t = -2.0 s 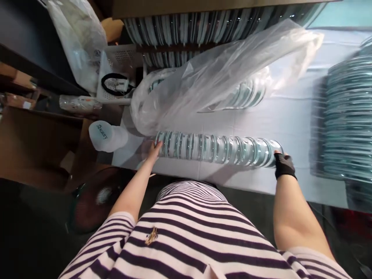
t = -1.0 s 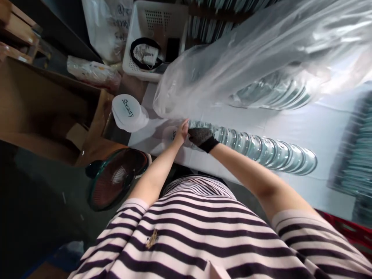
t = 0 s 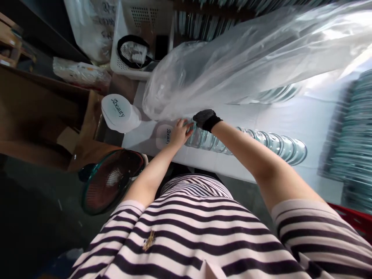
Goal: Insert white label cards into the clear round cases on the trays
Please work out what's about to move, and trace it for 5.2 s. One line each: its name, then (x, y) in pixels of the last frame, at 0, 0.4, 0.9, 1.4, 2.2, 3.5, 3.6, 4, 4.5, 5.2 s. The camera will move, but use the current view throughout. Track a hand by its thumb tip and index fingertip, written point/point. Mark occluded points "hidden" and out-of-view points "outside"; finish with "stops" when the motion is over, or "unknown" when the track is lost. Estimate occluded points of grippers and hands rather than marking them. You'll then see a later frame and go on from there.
left hand: (193, 129)/(194, 124) (192, 129)/(193, 123) (205, 139)/(205, 127) (203, 138)/(203, 126) (225, 115)/(224, 102) (229, 142)/(232, 130) (229, 142)/(231, 129) (228, 140)/(229, 130) (239, 147)/(242, 134) (237, 148)/(240, 135)
right hand: (197, 123)/(197, 123) (191, 151)/(191, 151) (213, 124)/(211, 124) unknown

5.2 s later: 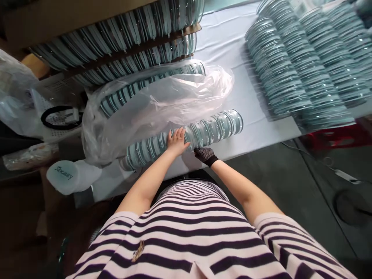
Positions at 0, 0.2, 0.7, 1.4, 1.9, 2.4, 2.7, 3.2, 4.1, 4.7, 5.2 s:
left hand: (189, 141)/(185, 130) (188, 143)/(185, 131) (198, 142)/(194, 129) (201, 143)/(195, 130) (210, 140)/(205, 127) (210, 141)/(205, 127) (220, 138)/(219, 123) (221, 137)/(218, 123) (229, 138)/(229, 123) stops
right hand: (195, 154)/(194, 152) (197, 155)/(197, 154) (197, 128)/(195, 125) (209, 144)/(207, 144) (210, 130)/(208, 129) (216, 150)/(214, 149) (222, 119)/(222, 118) (224, 135)/(222, 134) (230, 119)/(227, 115) (231, 117)/(228, 114) (238, 144)/(235, 145)

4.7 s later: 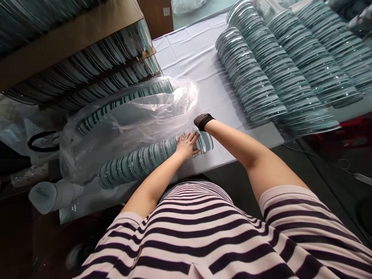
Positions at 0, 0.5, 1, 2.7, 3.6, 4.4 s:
stack of white label cards: hidden hidden hidden (80, 203) (91, 190) (167, 165)
left hand: (199, 150)/(199, 134) (200, 150)/(200, 134) (134, 175)/(130, 168) (65, 210)/(66, 203) (80, 197)/(96, 187) (159, 168)/(166, 161)
right hand: (200, 129)/(198, 126) (211, 156)/(210, 156) unknown

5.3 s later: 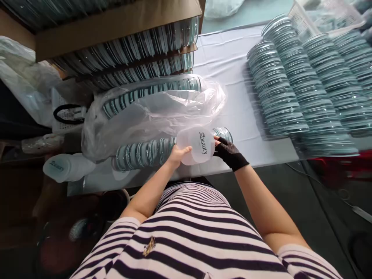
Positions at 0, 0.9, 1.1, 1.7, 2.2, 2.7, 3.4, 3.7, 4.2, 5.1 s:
stack of white label cards: (194, 146) (224, 117) (224, 121) (224, 122) (227, 123) (217, 132) (209, 123) (209, 124) (210, 125) (191, 124)
white label card: (202, 144) (239, 159) (233, 154) (224, 146) hidden hidden hidden hidden hidden hidden
white label card: hidden hidden hidden hidden hidden (223, 131) (216, 146) (215, 145) hidden hidden
left hand: (193, 148)/(192, 144) (219, 119)/(217, 116) (222, 121)/(220, 117) (220, 123)/(218, 118) (224, 125)/(220, 120) (215, 133)/(212, 130) (205, 124)/(204, 122) (206, 125)/(204, 122) (206, 126)/(204, 122) (189, 127)/(188, 124)
right hand: (215, 144)/(209, 139) (248, 167)/(245, 167) (239, 160)/(236, 161) (227, 150)/(225, 150) (232, 143)/(231, 146) (229, 140)/(229, 134) (218, 153)/(219, 151) (218, 150)/(217, 151) (212, 150)/(209, 152) (224, 165)/(226, 161)

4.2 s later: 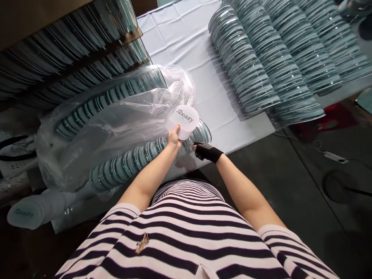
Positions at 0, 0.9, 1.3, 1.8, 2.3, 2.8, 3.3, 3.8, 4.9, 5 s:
stack of white label cards: (183, 121) (163, 126) (169, 127) (169, 128) (168, 128) (169, 128) (153, 142) (159, 131) (158, 133) (158, 136)
white label card: hidden (197, 152) (184, 146) (184, 145) (183, 147) hidden hidden hidden hidden hidden
white label card: hidden hidden hidden hidden hidden hidden (160, 142) (182, 165) hidden hidden
left hand: (179, 123)/(177, 119) (160, 130)/(160, 126) (166, 130)/(164, 127) (165, 131)/(164, 128) (164, 132)/(164, 128) (165, 131)/(163, 127) (158, 145)/(155, 140) (154, 133)/(155, 130) (156, 137)/(155, 133) (157, 139)/(155, 135)
right hand: (191, 147)/(190, 149) (204, 161)/(207, 155) (189, 154)/(190, 150) (187, 150)/(188, 150) (185, 150)/(186, 150) (181, 150)/(182, 152) (165, 148)/(169, 137) (187, 175)/(189, 170) (179, 141)/(180, 139) (176, 136)/(179, 130)

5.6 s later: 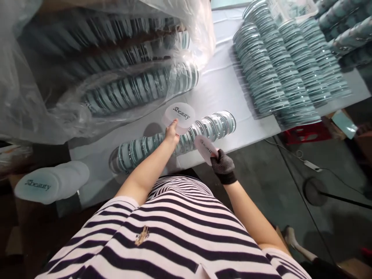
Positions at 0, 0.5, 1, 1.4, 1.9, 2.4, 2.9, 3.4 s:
stack of white label cards: (180, 116) (178, 119) (181, 119) (181, 121) (186, 131) (170, 116) (168, 121) (169, 122)
white label card: (206, 149) (190, 141) hidden hidden hidden hidden hidden hidden
white label card: hidden hidden hidden hidden (194, 130) (215, 137) (183, 148) (180, 143)
left hand: (176, 119)/(175, 117) (175, 121)/(174, 119) (176, 121)/(175, 119) (181, 124)/(176, 119) (187, 133)/(184, 128) (167, 118)/(164, 112) (166, 122)/(165, 120) (167, 123)/(165, 121)
right hand: (213, 153)/(215, 150) (192, 147)/(194, 145) (191, 151)/(188, 153) (185, 150)/(191, 154) (199, 136)/(203, 127) (219, 146)/(223, 144) (187, 156)/(187, 153) (185, 148)/(186, 148)

